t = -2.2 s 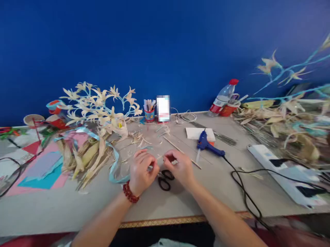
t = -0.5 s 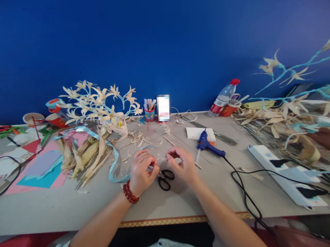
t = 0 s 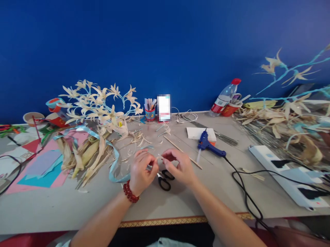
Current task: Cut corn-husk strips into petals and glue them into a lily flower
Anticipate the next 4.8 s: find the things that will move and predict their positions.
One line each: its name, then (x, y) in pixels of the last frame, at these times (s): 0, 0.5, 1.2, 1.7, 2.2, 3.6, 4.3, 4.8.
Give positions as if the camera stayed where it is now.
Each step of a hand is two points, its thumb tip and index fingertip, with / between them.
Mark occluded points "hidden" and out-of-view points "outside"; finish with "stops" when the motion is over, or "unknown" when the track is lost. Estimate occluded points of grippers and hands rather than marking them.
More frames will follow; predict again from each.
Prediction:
small corn-husk petal: (159, 158) (157, 158) (159, 162) (160, 161) (157, 162) (157, 165) (160, 167) (160, 166)
left hand: (155, 160)/(156, 166) (154, 160)/(154, 166) (156, 160)/(156, 167) (155, 161)/(156, 167) (153, 159)/(157, 158) (156, 159)/(154, 165) (160, 165)/(157, 168) (152, 158)/(152, 165)
right hand: (166, 159)/(163, 158) (168, 157)/(166, 158) (162, 160)/(161, 160) (163, 160)/(162, 159) (164, 156)/(163, 160) (167, 162)/(169, 164) (161, 168)/(163, 169) (164, 165)/(166, 167)

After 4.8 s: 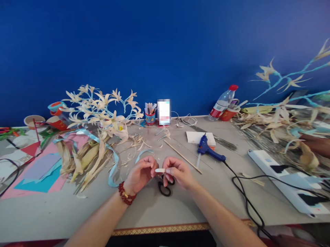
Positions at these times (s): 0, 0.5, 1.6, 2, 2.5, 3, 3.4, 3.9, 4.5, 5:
small corn-husk petal: (160, 170) (162, 168) (165, 166) (162, 147) hidden hidden hidden hidden hidden hidden
left hand: (153, 163)/(153, 169) (152, 161)/(154, 165) (162, 166)/(162, 164) (160, 149)/(159, 150) (157, 143)/(160, 143) (172, 191)/(177, 172) (176, 191)/(182, 169) (119, 145)/(121, 145) (122, 149)/(123, 149) (138, 145)/(137, 147)
right hand: (164, 170)/(166, 171) (166, 167)/(167, 169) (169, 166)/(170, 168) (186, 152)/(184, 156) (191, 147)/(188, 152) (160, 195)/(152, 200) (170, 172)/(170, 183) (169, 156)/(166, 156) (167, 158)/(164, 158) (166, 158)/(163, 159)

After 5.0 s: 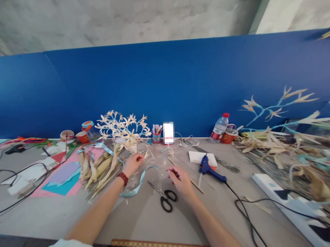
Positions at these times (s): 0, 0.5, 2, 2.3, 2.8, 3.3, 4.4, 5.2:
pale corn-husk strip: (145, 156) (143, 159) (149, 165) (148, 165) (150, 167) (151, 168) (156, 177) (155, 177)
left hand: (145, 158)/(144, 161) (144, 164)/(143, 164) (151, 169)/(149, 171) (149, 168)/(148, 170) (152, 171)/(151, 174) (153, 172)/(152, 174) (157, 180)/(156, 185) (157, 180)/(155, 184)
right hand: (168, 171)/(166, 173) (166, 174)/(163, 176) (167, 209)/(165, 207) (158, 205)/(161, 210) (154, 201)/(161, 205) (154, 201)/(163, 205) (159, 203)/(168, 210) (160, 203)/(171, 211)

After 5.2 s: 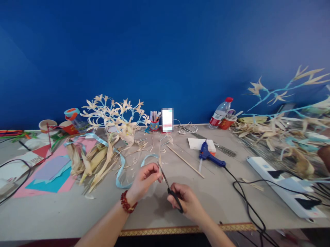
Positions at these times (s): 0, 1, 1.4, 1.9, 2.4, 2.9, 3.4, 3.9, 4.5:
black-handled scissors: (169, 189) (175, 170) (170, 177) (166, 186) (166, 186) (169, 186) (168, 187) (168, 186) (174, 177)
pale corn-husk strip: (159, 169) (162, 171) (156, 166) (155, 164) (155, 164) (156, 165) (158, 168) (158, 168) (161, 172)
left hand: (162, 173)/(160, 177) (164, 173)/(161, 174) (158, 168)/(157, 170) (157, 166)/(156, 170) (157, 167)/(155, 169) (158, 167)/(158, 169) (159, 170)/(158, 175) (159, 170)/(158, 175) (162, 174)/(161, 178)
right hand: (166, 195)/(176, 200) (165, 177)/(169, 172) (163, 186)/(169, 185) (161, 194)/(170, 194) (161, 194)/(172, 195) (163, 192)/(174, 195) (162, 195)/(173, 195) (162, 195)/(174, 195) (166, 185)/(175, 185)

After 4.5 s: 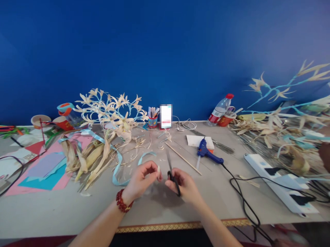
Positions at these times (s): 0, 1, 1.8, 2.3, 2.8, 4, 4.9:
black-handled scissors: (171, 175) (171, 176) (165, 185) (166, 184) (162, 183) (172, 181) (175, 185)
pale corn-husk strip: (158, 169) (155, 167) (153, 165) (153, 165) (151, 162) (153, 162) (160, 165)
left hand: (159, 172)/(158, 176) (158, 169)/(157, 172) (156, 168)/(155, 171) (156, 168)/(155, 170) (153, 164)/(152, 166) (154, 162)/(154, 165) (159, 167)/(160, 167)
right hand: (164, 183)/(172, 183) (162, 184)/(168, 182) (160, 194)/(170, 193) (161, 191)/(170, 193) (159, 190)/(162, 192) (179, 189)/(178, 181) (161, 165)/(161, 168)

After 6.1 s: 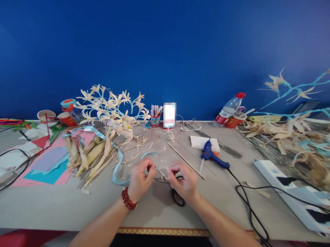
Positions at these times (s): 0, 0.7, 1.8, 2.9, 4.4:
left hand: (152, 167)/(156, 171) (157, 169)/(159, 170) (160, 170)/(161, 176) (160, 171)/(163, 173) (157, 170)/(158, 175)
right hand: (169, 171)/(170, 175) (168, 171)/(169, 175) (165, 172)/(166, 175) (165, 172)/(164, 171) (171, 169)/(169, 166)

